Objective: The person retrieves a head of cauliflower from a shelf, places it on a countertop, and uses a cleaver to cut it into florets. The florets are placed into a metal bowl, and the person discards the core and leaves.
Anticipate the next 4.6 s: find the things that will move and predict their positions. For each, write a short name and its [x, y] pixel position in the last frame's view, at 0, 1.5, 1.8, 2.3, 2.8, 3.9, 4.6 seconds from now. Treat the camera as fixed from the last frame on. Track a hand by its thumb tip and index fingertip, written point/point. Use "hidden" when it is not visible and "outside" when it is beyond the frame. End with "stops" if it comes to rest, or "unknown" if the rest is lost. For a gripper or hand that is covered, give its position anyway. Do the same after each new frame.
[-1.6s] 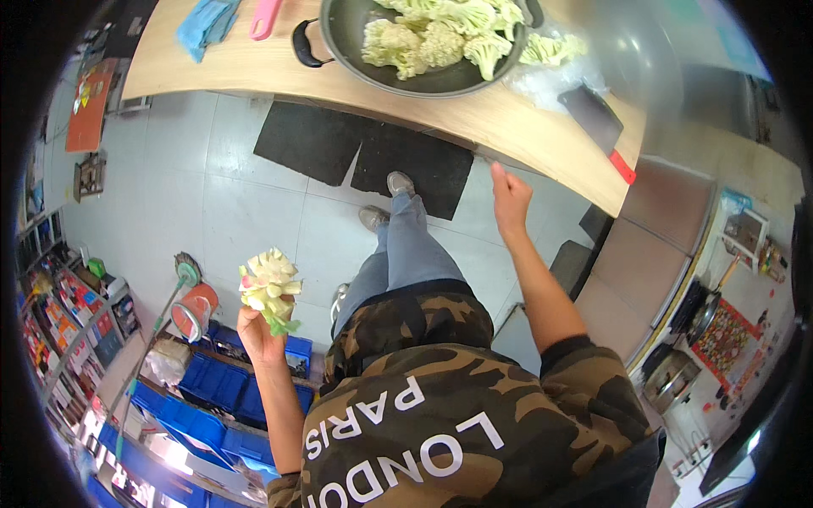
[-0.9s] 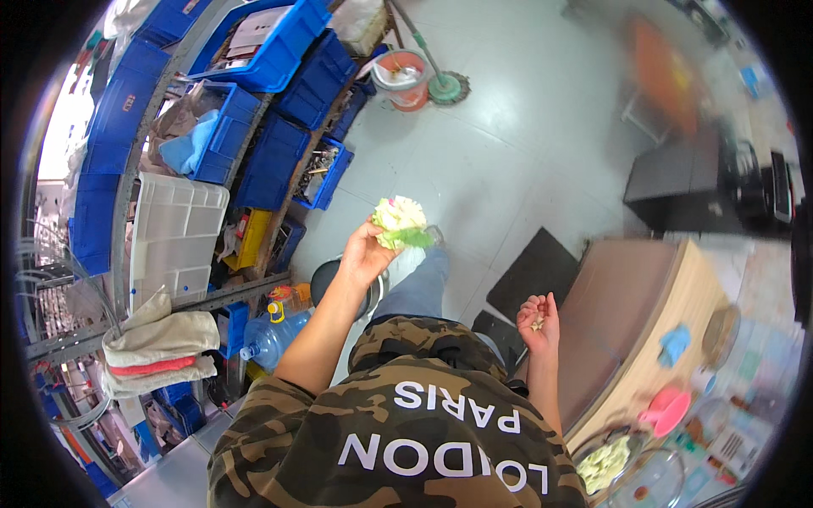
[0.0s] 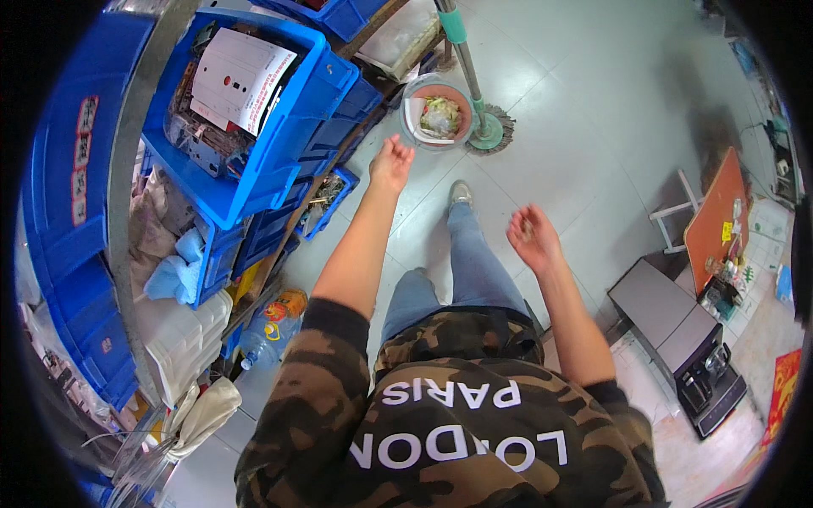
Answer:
cauliflower floret: [474, 501] [474, 501] [474, 501] [474, 501] hidden [463, 499] [505, 494]
cauliflower floret: [472, 503] [472, 503] [472, 503] [472, 503] hidden [463, 499] outside
left hand: [386, 138]/[394, 133] [446, 302]/[444, 289] [500, 441]/[506, 437] outside [467, 492]/[476, 494] [463, 492]/[466, 501] [502, 490]/[516, 494]
right hand: [528, 206]/[523, 212] [467, 484]/[475, 478] [449, 507]/[453, 507] outside [476, 494]/[474, 495] [462, 499]/[466, 504] outside

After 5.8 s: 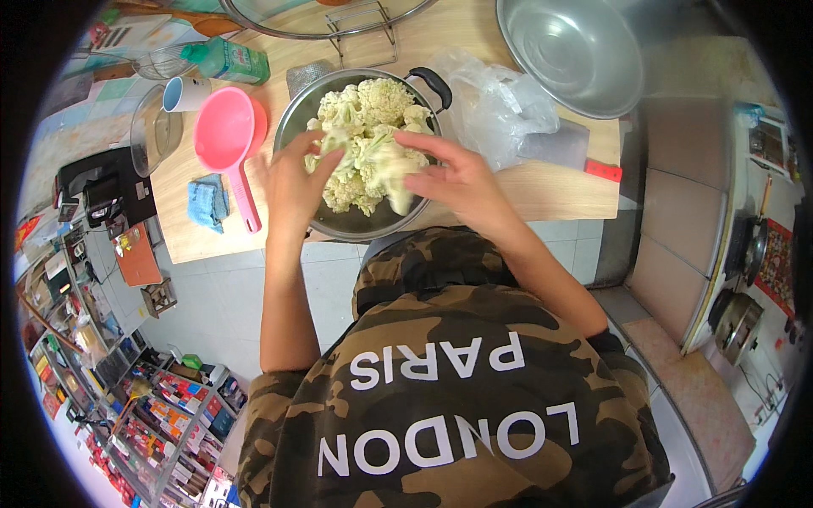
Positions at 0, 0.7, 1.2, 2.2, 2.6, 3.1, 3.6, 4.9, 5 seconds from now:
cleaver with red handle: [564, 147] [564, 147] [564, 147] [593, 204] [651, 236] [613, 179] [610, 111] [618, 108] [616, 115]
steel bowl: [569, 51] [560, 51] [556, 59] [556, 54] [542, 83] [534, 77] stops
clear plastic bag: [495, 109] [479, 109] [474, 149] stops
cauliflower floret: hidden [294, 177] [294, 177] [294, 177] [294, 177] [294, 177] [301, 171] [522, 74] [523, 74]
left hand: [340, 153]/[323, 137] [481, 124]/[472, 99] [517, 136]/[506, 131] [496, 81]/[508, 76] [475, 119]/[487, 114] [427, 184]/[431, 172] [301, 183]/[292, 166] [505, 63]/[501, 45] [505, 57]/[508, 43]
right hand: [420, 185]/[407, 147] [605, 96]/[604, 103] [606, 98]/[603, 102] [617, 241]/[625, 238] [617, 271]/[621, 267] [603, 228]/[592, 225] [603, 159]/[595, 175] [599, 169]/[595, 176] [598, 179]/[594, 188]

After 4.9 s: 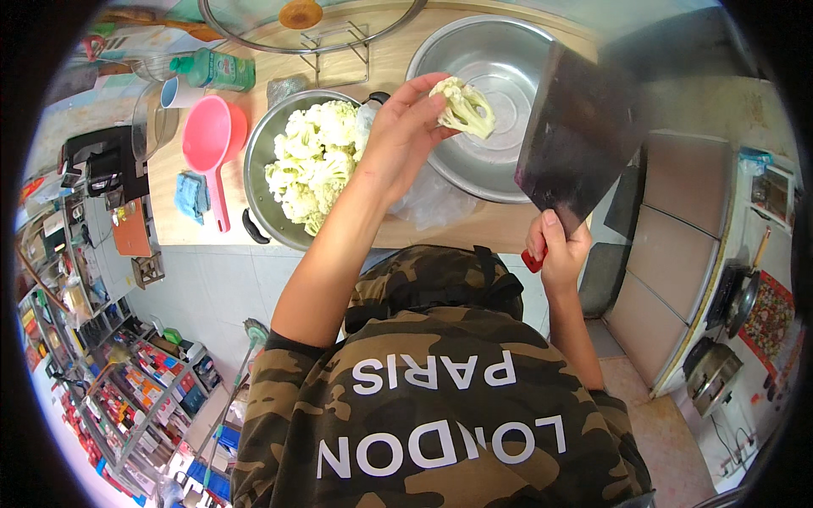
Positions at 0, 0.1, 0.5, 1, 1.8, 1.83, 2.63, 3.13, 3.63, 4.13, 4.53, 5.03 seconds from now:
cleaver with red handle: [574, 146] [573, 153] [543, 178] [579, 99] [599, 97] [599, 97] [593, 94] [613, 106] [607, 92] [559, 95] [641, 127] [575, 173]
cauliflower floret: [464, 107] [467, 106] [486, 101] [506, 126] [519, 118] [519, 118] [537, 133] [537, 144] [543, 134] [534, 164] [515, 117] [501, 103]
left hand: [441, 96]/[451, 74] [444, 88]/[460, 71] [463, 85]/[476, 74] [491, 122]/[494, 93] [501, 123]/[509, 135] [502, 124]/[510, 136] [511, 133]/[505, 124] [494, 114]/[492, 112] [534, 152]/[529, 142] [516, 150]/[544, 126] [507, 129]/[512, 103] [492, 112]/[490, 85]
right hand: [546, 212]/[541, 218] [544, 221]/[541, 230] [527, 242]/[530, 223] [518, 144]/[534, 139] [529, 137]/[537, 130] [530, 138]/[538, 131] [542, 130]/[553, 130] [556, 142]/[568, 124] [570, 141]/[574, 123] [551, 129]/[547, 143] [610, 186]/[594, 194] [575, 264]/[569, 284]

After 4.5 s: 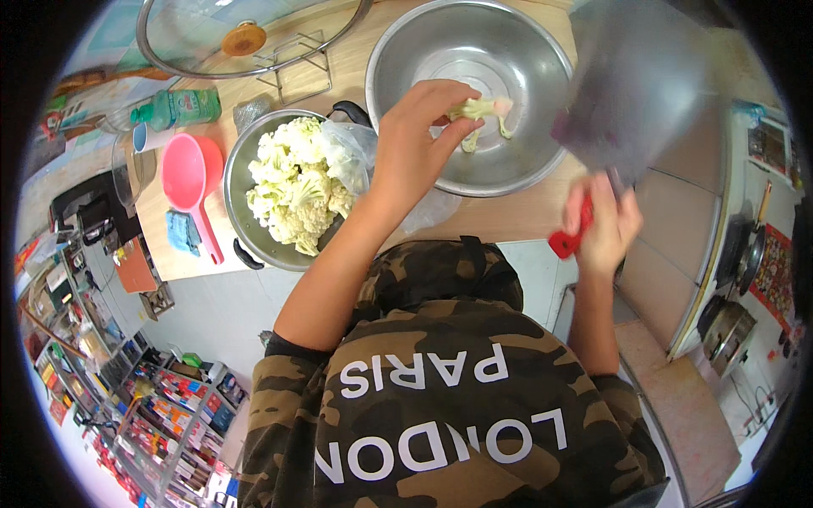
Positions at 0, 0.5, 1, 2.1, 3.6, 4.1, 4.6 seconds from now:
cleaver with red handle: [625, 108] [556, 163] [559, 149] [534, 134] [536, 139] [533, 149] [530, 141]
cauliflower floret: [483, 109] [465, 97] [494, 136] [454, 87] [455, 96] [453, 99] [471, 122]
left hand: [477, 123]/[478, 95] [458, 107]/[450, 79] [472, 141]/[480, 122] [437, 71]/[448, 54] [427, 70]/[465, 80] [430, 68]/[468, 87] [446, 83]/[475, 109]
right hand: [597, 171]/[581, 180] [567, 257]/[563, 277] [562, 243]/[557, 268] [527, 224]/[521, 248] [542, 235]/[536, 231] [542, 243]/[540, 260] [534, 241]/[530, 250]

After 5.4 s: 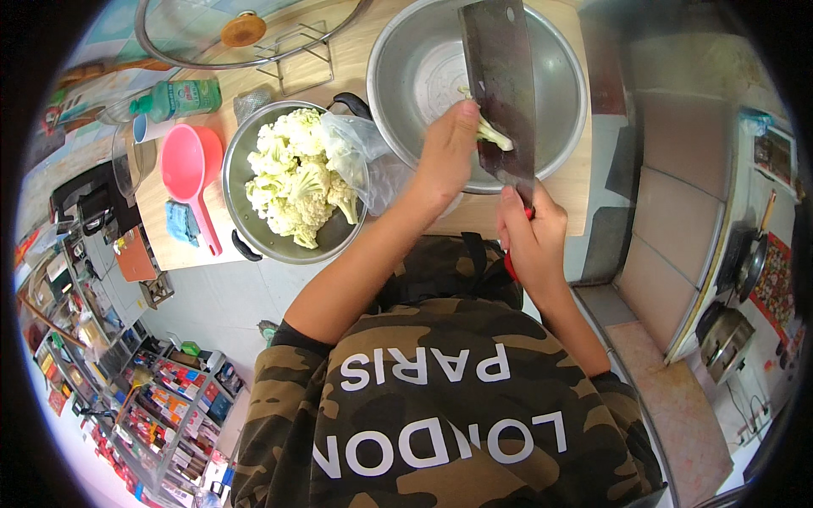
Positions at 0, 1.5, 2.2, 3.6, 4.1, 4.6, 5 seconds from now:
cleaver with red handle: [504, 104] [551, 142] [572, 170] [575, 125] [612, 129] [585, 124] [573, 123]
small cauliflower floret: hidden [290, 170] [478, 80] [503, 67] stops
cauliflower floret: hidden [301, 237] [301, 237] [301, 237] [301, 237] [302, 233] [291, 200]
left hand: [468, 99]/[491, 109] [275, 195]/[264, 177] [388, 148]/[371, 113] [290, 202]/[277, 196] [276, 170]/[266, 166] [307, 231]/[293, 235] [285, 202]/[285, 176]
right hand: [507, 190]/[496, 182] [548, 227]/[538, 240] [559, 245]/[549, 259] [580, 206]/[571, 217] [606, 200]/[601, 212] [589, 199]/[581, 211] [572, 214]/[568, 227]

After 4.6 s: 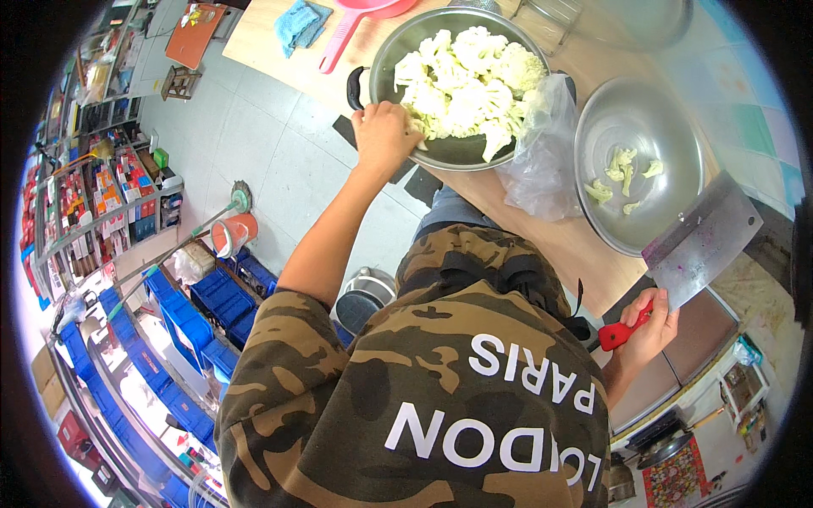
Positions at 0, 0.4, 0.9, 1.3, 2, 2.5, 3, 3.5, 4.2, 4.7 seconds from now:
cleaver with red handle: [697, 246] [696, 240] [675, 228] [667, 234] [666, 232] [674, 205] [686, 219] [695, 250] [688, 240] [687, 205]
cauliflower floret: [419, 127] [494, 94] [653, 151] [662, 163] [659, 179] [653, 189] [637, 175] hidden hidden hidden
large cauliflower floret: hidden hidden hidden hidden hidden hidden hidden [430, 79] [424, 79] [586, 117]
left hand: [418, 131]/[402, 122] [476, 90]/[490, 75] [645, 127]/[651, 135] [660, 139]/[665, 150] [665, 159]/[668, 166] [662, 178]/[656, 163] [633, 154]/[637, 160] [424, 32]/[422, 28] [410, 75]/[415, 51] [557, 109]/[578, 94]
right hand: [665, 290]/[654, 294] [654, 291]/[643, 297] [622, 297]/[630, 277] [622, 302]/[628, 280] [623, 293]/[626, 272] [634, 259]/[627, 252] [669, 259]/[657, 267] [666, 287]/[652, 295] [656, 286]/[647, 287] [648, 248]/[645, 245]

